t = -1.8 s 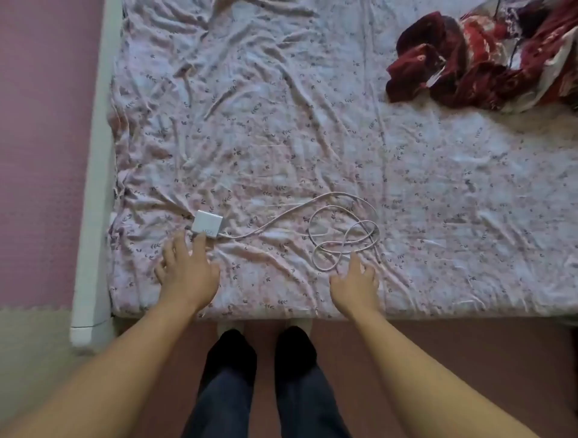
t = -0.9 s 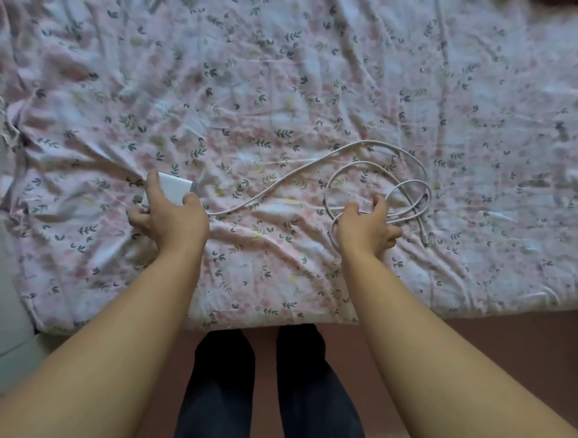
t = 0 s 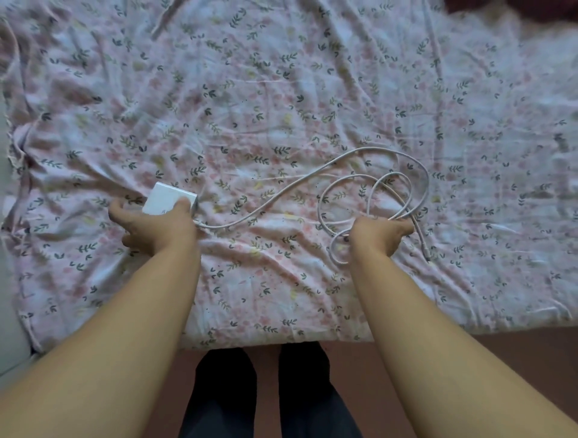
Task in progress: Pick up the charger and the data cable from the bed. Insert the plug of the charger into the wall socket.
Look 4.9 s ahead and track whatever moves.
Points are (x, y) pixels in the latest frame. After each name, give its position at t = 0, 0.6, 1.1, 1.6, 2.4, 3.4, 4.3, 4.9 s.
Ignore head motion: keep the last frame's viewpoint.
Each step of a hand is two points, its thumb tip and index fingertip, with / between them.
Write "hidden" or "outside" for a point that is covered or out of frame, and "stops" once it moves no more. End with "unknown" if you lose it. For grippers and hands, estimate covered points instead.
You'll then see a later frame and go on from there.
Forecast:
white charger block: (169, 200) (182, 190) hidden hidden hidden hidden hidden hidden
white data cable: (368, 199) (398, 215) hidden hidden hidden hidden hidden hidden
left hand: (184, 201)/(125, 198) (190, 196)/(143, 177) unknown
right hand: (366, 228)/(394, 224) (383, 233)/(393, 218) unknown

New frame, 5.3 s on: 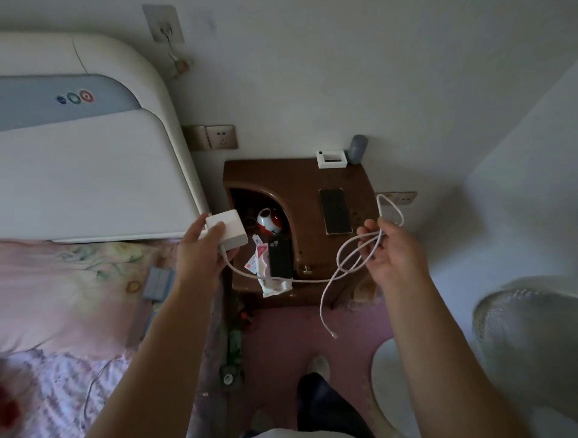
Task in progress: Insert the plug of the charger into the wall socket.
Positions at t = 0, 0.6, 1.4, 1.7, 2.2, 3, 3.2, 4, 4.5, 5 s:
white charger block: (227, 230) (253, 183) (227, 157) (226, 155) (228, 146) (225, 144) stops
white data cable: (355, 254) (358, 192) (302, 163) (288, 162) (286, 164) (284, 163) (284, 164) (285, 167) (284, 167) (289, 167)
left hand: (221, 226)/(208, 214) (249, 178)/(232, 174) (223, 152)/(212, 148) (224, 150)/(216, 147) (232, 145)/(229, 145) (223, 138)/(221, 142) (221, 139)/(219, 145) (220, 141)/(217, 145) (221, 138)/(217, 145) (221, 135)/(218, 142)
right hand: (376, 220)/(371, 220) (370, 164)/(369, 164) (311, 140)/(308, 140) (297, 140)/(293, 141) (293, 145)/(291, 147) (289, 146)/(288, 149) (289, 146)/(288, 149) (291, 149)/(289, 153) (291, 150)/(289, 152) (295, 149)/(293, 152)

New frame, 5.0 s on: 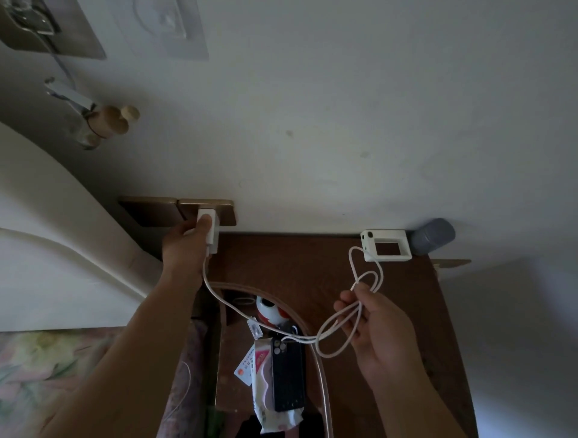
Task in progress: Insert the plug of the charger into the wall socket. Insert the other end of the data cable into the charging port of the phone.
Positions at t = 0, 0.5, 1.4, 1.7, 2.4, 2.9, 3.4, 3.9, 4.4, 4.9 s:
white data cable: (340, 326) (379, 341) (439, 424) outside (405, 415) outside outside outside outside outside
left hand: (206, 215)/(199, 218) (193, 250)/(165, 230) (379, 303)/(374, 284) (373, 323)/(373, 302) (373, 323)/(374, 304) (371, 329)/(369, 302) stops
right hand: (353, 287)/(345, 283) (378, 317)/(380, 308) outside (466, 434)/outside (466, 423)/(460, 435) outside outside outside outside outside

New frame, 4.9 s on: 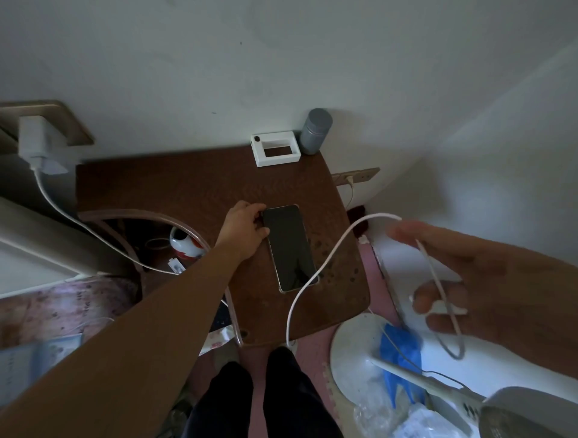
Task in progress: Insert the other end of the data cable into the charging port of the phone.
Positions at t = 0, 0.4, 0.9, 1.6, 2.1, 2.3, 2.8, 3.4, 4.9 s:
white data cable: (318, 273) (322, 277) (322, 280) (318, 372) (319, 355) (333, 373) (330, 363) (305, 296) (302, 297)
right hand: (464, 325)/(400, 239) (441, 266)/(404, 223) (424, 305)/(412, 280) (383, 385)/(347, 332) (367, 339)/(330, 332) (376, 332)/(332, 319) (342, 323)/(324, 317) (309, 303)/(304, 299) (301, 300)/(303, 298)

